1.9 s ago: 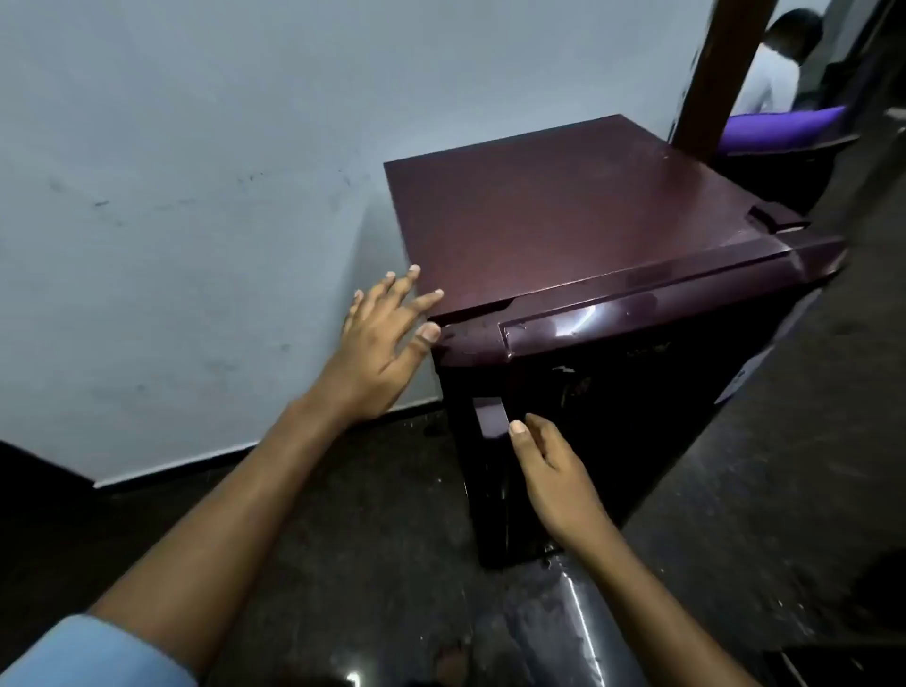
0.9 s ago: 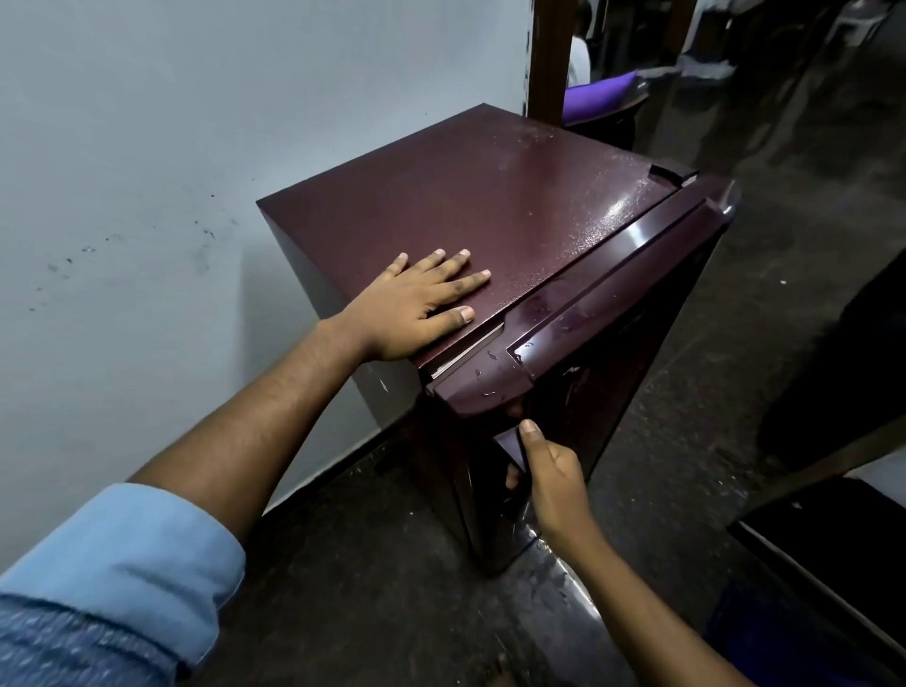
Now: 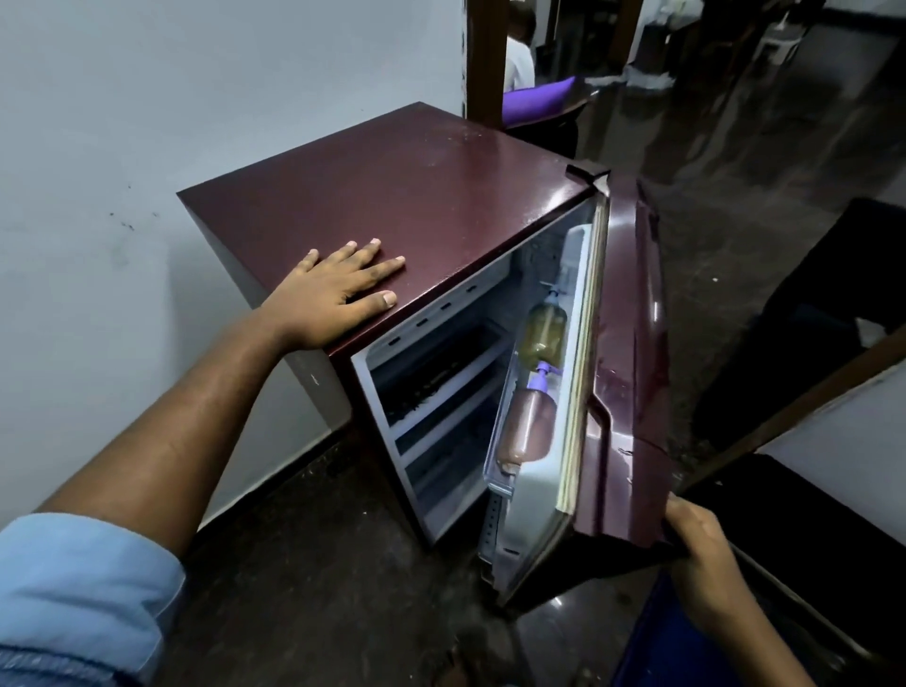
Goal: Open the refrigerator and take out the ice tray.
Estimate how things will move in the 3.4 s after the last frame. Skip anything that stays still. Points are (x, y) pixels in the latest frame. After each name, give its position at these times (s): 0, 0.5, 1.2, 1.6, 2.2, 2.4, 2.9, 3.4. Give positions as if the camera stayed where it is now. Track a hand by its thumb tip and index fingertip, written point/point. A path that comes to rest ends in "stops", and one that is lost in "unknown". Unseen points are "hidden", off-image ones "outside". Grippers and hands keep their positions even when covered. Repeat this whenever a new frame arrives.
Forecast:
maroon refrigerator door: (580, 397) (676, 431) (743, 423) (738, 403) (726, 393) (725, 388) (730, 386) (623, 320)
left hand: (390, 292)/(400, 257) (394, 282)/(383, 252) (703, 358)/(684, 279) outside outside outside (897, 380)/outside (697, 371)/(717, 294)
right hand: (656, 487)/(621, 514) (851, 499)/(823, 497) outside outside outside outside outside outside

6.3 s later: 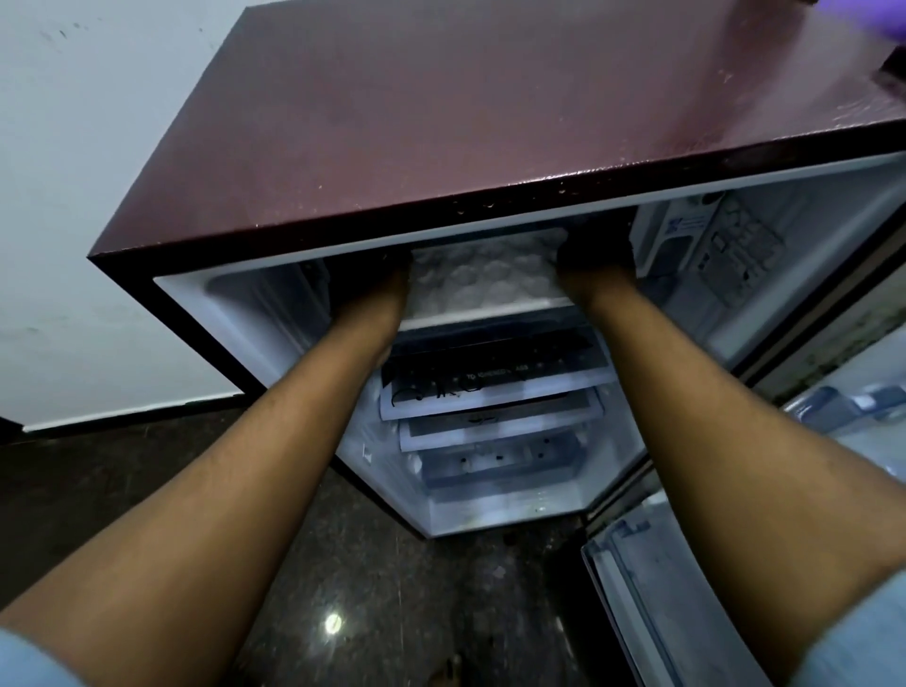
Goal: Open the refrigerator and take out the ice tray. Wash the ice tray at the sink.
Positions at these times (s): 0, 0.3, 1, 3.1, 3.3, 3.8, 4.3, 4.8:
white ice tray: (484, 278) (493, 325) (529, 454) hidden hidden hidden hidden hidden
left hand: (408, 245)/(407, 258) (399, 292)/(404, 287) (346, 354)/(370, 336) unknown
right hand: (564, 247)/(580, 235) (576, 299)/(579, 308) (747, 426)/(723, 447) unknown

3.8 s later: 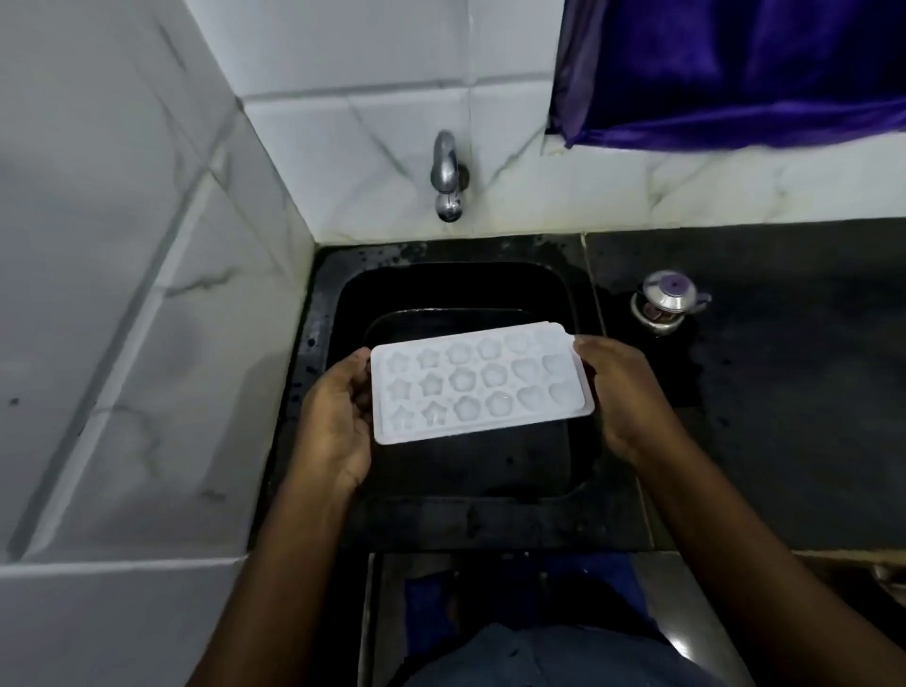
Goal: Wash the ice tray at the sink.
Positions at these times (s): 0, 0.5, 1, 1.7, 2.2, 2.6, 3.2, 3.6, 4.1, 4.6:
white ice tray: (478, 381) (478, 316) (466, 294) (460, 288) (454, 277) (455, 265) (453, 250) (468, 245) (472, 238) (470, 303)
left hand: (369, 359)/(384, 358) (396, 296)/(407, 302) (388, 286)/(391, 285) (374, 288)/(373, 280) (372, 297)/(365, 271) (358, 306)/(348, 270) (338, 293)/(326, 266) (353, 302)/(334, 256) (357, 312)/(324, 243) (396, 335)/(383, 291)
right hand: (572, 343)/(557, 344) (552, 308)/(538, 294) (545, 303)/(528, 270) (543, 306)/(534, 259) (534, 302)/(530, 250) (543, 294)/(547, 244) (556, 290)/(557, 235) (565, 284)/(578, 226) (572, 272)/(586, 215) (553, 301)/(533, 267)

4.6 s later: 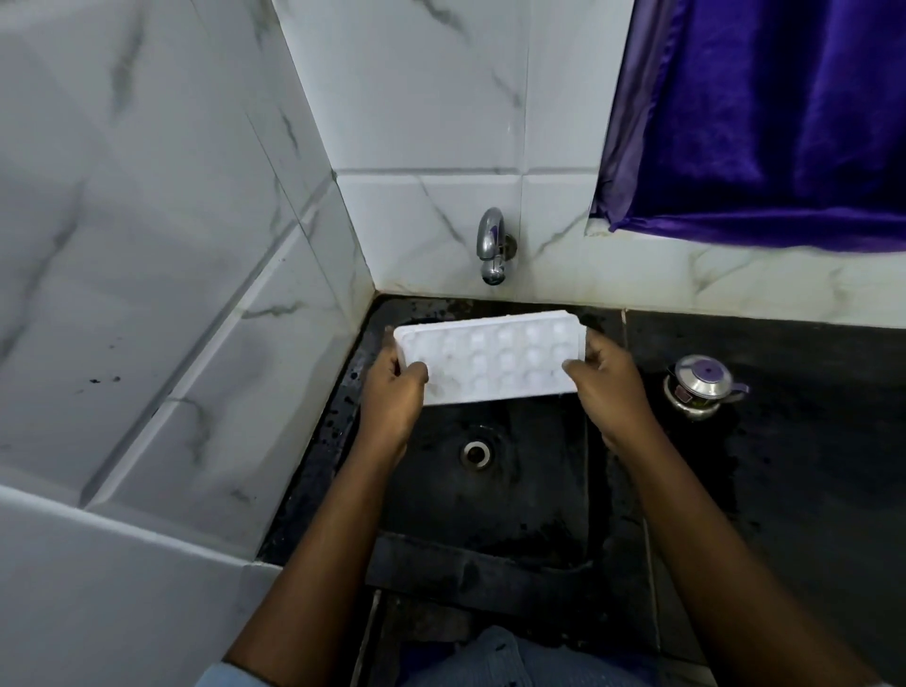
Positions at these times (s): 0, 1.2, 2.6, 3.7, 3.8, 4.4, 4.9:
white ice tray: (491, 357) (441, 334) (445, 334) (478, 334) (483, 332) (515, 326) (536, 324)
left hand: (420, 376)/(416, 336) (368, 320)/(400, 321) (366, 323)/(397, 326) (403, 317)/(436, 324) (409, 315)/(443, 321) (441, 305)/(472, 311) (461, 304)/(491, 310)
right hand: (570, 367)/(554, 333) (493, 267)/(492, 272) (489, 272)/(492, 273) (543, 308)/(534, 316) (549, 308)/(539, 314) (584, 304)/(575, 309) (604, 304)/(600, 308)

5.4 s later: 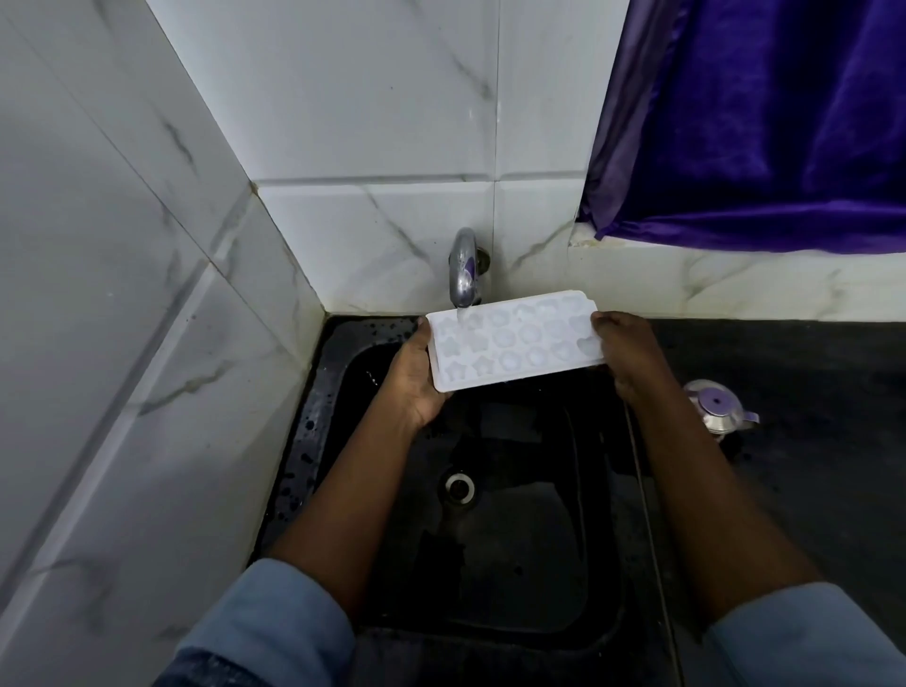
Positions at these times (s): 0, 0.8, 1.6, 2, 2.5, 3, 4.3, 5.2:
white ice tray: (515, 340) (430, 357) (401, 395) (451, 381) (499, 350) (515, 337) (361, 460) (364, 473)
left hand: (431, 319)/(467, 324) (340, 342)/(388, 344) (322, 386)/(356, 383) (364, 364)/(406, 368) (421, 327)/(454, 331) (426, 308)/(468, 316) (256, 471)/(295, 461) (253, 482)/(296, 472)
right hand: (589, 323)/(589, 317) (504, 327)/(490, 337) (473, 362)/(458, 370) (524, 355)/(511, 360) (573, 335)/(561, 338) (588, 317)/(582, 319) (475, 299)/(468, 299) (483, 293)/(467, 317)

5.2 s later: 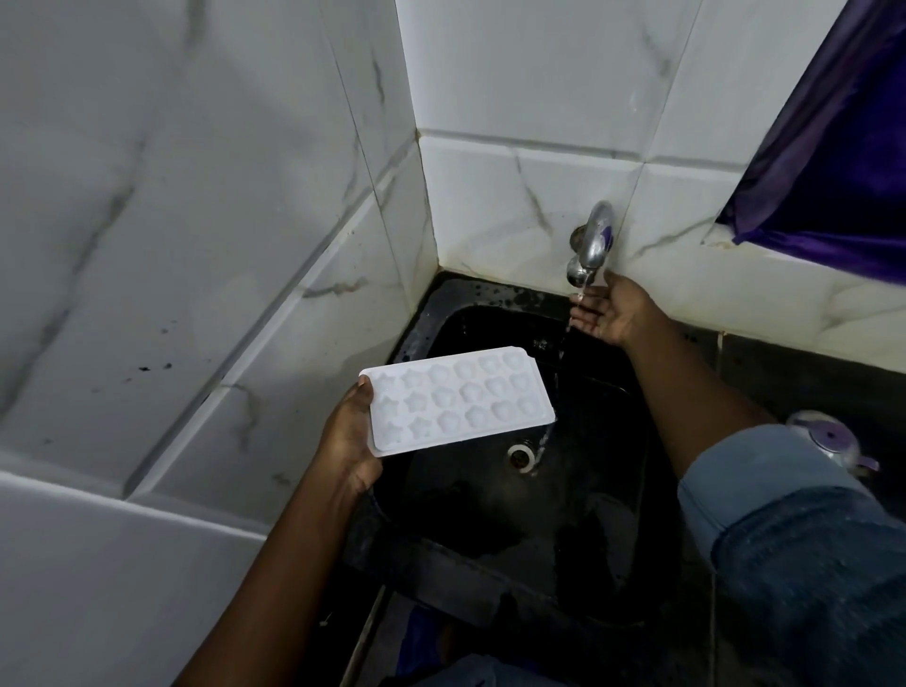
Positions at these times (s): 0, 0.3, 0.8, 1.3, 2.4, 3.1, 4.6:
white ice tray: (457, 399) (468, 404) (517, 434) (539, 443) (538, 467) stops
left hand: (369, 379)/(403, 381) (380, 381)/(411, 384) (421, 405)/(458, 414) (430, 406)/(482, 411) (429, 425)/(485, 429) (424, 428)/(479, 431) (427, 431)/(484, 437)
right hand: (600, 271)/(578, 292) (601, 338)/(588, 345) (618, 423)/(600, 419) (648, 421)/(636, 405) (604, 449)/(607, 428) (608, 449)/(608, 430) (571, 453)/(577, 441)

